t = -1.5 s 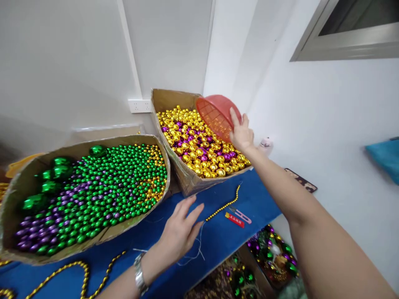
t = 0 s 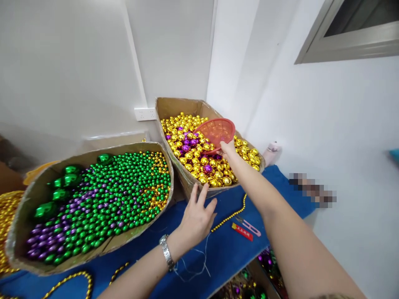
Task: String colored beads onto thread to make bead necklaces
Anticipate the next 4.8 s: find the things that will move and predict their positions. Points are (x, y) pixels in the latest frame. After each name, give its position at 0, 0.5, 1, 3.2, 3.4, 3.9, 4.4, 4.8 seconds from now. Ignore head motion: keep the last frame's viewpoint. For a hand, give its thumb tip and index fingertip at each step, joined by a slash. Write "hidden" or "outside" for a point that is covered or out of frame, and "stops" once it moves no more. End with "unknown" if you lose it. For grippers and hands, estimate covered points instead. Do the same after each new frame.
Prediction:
red plastic basket: hidden (220, 133) hidden (217, 144) stops
long needle with white thread: hidden hidden hidden (145, 274) (155, 268) (160, 265) (163, 268) (160, 260)
scoop of gold and purple beads: hidden (207, 135) hidden (111, 210) stops
left hand: (212, 211)/(217, 199) (211, 214)/(215, 202) (186, 228)/(187, 213) (136, 253)/(139, 242) (143, 267)/(146, 257) (151, 275)/(155, 270) (156, 261)/(158, 261) (152, 257)/(156, 255)

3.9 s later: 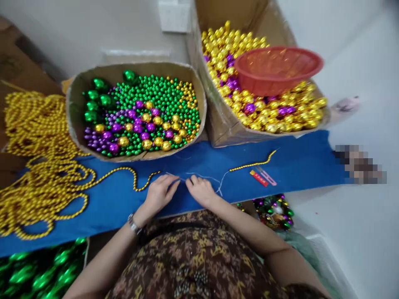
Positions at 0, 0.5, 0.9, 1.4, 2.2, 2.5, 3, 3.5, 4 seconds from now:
long needle with white thread: (183, 180) (187, 182) (187, 176) (190, 161) (186, 167) (187, 171) (186, 173) stops
large gold bead: hidden hidden hidden (167, 146) (163, 156) (170, 162) (169, 165) (167, 166) (172, 168)
left hand: (177, 184)/(179, 182) (181, 176)/(181, 178) (180, 172)/(182, 172) (168, 150)/(171, 142) (170, 162)/(168, 148) (172, 166)/(172, 152) (172, 167)/(171, 158) (172, 167)/(169, 158) (177, 172)/(175, 161)
right hand: (191, 186)/(188, 184) (195, 184)/(192, 182) (194, 180)/(189, 178) (204, 173)/(199, 171) (203, 175)/(198, 172) (199, 177)/(194, 176) stops

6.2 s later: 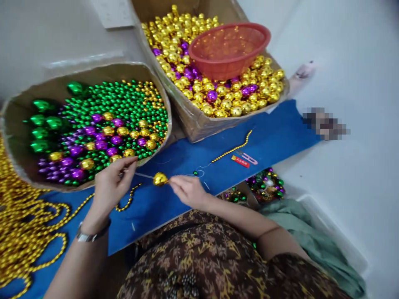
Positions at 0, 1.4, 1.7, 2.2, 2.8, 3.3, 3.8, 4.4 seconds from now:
long needle with white thread: (149, 176) (155, 172) (152, 168) (154, 170) (171, 181) (159, 182) (159, 175) (151, 178)
large gold bead: (160, 179) (164, 175) (161, 171) (162, 173) (180, 180) hidden hidden hidden
small purple bead: hidden hidden (112, 156) (123, 164) (175, 180) (171, 186) hidden hidden
left hand: (137, 165)/(139, 159) (84, 128)/(86, 126) (107, 156)/(112, 151) (120, 163)/(125, 158) (163, 179)/(166, 180) (141, 186)/(145, 179) (60, 144)/(50, 140) (99, 160)/(108, 152)
right hand: (172, 183)/(168, 184) (173, 179)/(168, 180) (171, 176)/(167, 177) (173, 178)/(168, 178) (185, 178)/(180, 173) (174, 183)/(168, 182) (171, 185)/(165, 182) (171, 187)/(164, 186)

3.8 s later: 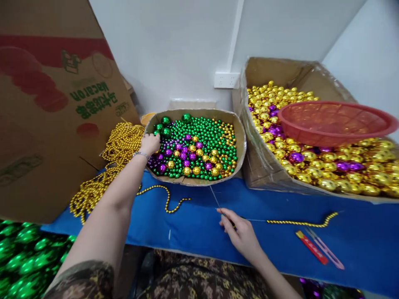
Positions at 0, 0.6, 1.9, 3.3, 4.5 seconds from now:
long needle with white thread: (216, 199) (212, 199) (218, 210) (226, 189) (228, 188)
large green bead: hidden (197, 171) (210, 200) (236, 201) (238, 200)
left hand: (164, 143)/(161, 138) (190, 166)/(194, 163) (212, 203)/(213, 187) (233, 161)/(237, 161) (224, 174)/(221, 169)
right hand: (224, 217)/(217, 210) (226, 219)/(219, 213) (227, 217)/(220, 212) (244, 215)/(238, 212) (246, 216)/(239, 211)

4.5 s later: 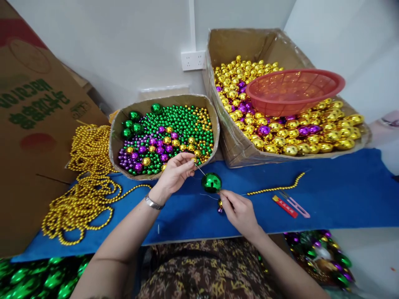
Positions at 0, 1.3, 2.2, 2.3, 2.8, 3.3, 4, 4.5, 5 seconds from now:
long needle with white thread: (204, 174) (199, 180) (244, 179) hidden (220, 176) (206, 178) (195, 182) (199, 190) (200, 193)
short gold bead strand: (278, 189) (278, 189) (278, 189) (261, 180) (270, 175) stops
small green bead: hidden hidden (255, 196) (249, 189) (234, 173) stops
large gold bead: (221, 203) hidden (241, 193) (239, 185) (227, 175) stops
small purple bead: (220, 210) hidden hidden hidden (221, 179) stops
large green bead: (211, 184) (208, 200) (212, 191) (212, 190) (215, 184) stops
small gold bead: (193, 160) hidden hidden hidden (208, 191) stops
large purple bead: hidden hidden hidden hidden hidden (165, 157) (174, 169) (183, 181) (184, 185)
left hand: (194, 161)/(193, 157) (212, 208)/(210, 183) unknown
right hand: (223, 196)/(217, 193) (206, 189)/(201, 188) (263, 167)/(242, 161) (359, 170)/(318, 160) (233, 194)/(225, 191) (221, 196)/(215, 194) (216, 201)/(208, 195) (214, 201)/(206, 197) (213, 203)/(206, 199)

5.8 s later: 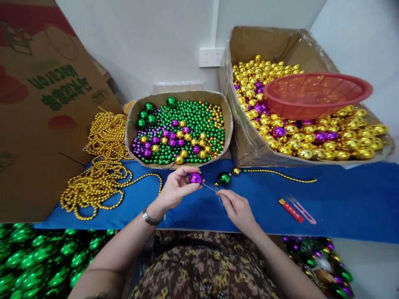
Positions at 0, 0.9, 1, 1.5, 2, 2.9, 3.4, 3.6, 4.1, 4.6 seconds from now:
long needle with white thread: (209, 188) (209, 189) (210, 189) (209, 189) (209, 189) (201, 178) (200, 177) (200, 178) (200, 179) (204, 175)
large purple bead: (196, 179) (195, 180) (195, 180) (194, 180) (195, 180) (211, 187) (210, 184) (210, 186) (210, 187) (213, 183)
small green bead: hidden hidden hidden hidden hidden hidden (187, 167) (187, 169) (188, 171) (206, 177)
left hand: (200, 184)/(198, 171) (197, 186)/(197, 172) (197, 185)/(197, 172) (198, 184)/(198, 171) (199, 185)/(198, 172) (170, 155)/(171, 153) (186, 165)/(188, 161) (186, 167)/(188, 163) (189, 171)/(190, 166) (188, 156)/(185, 149)

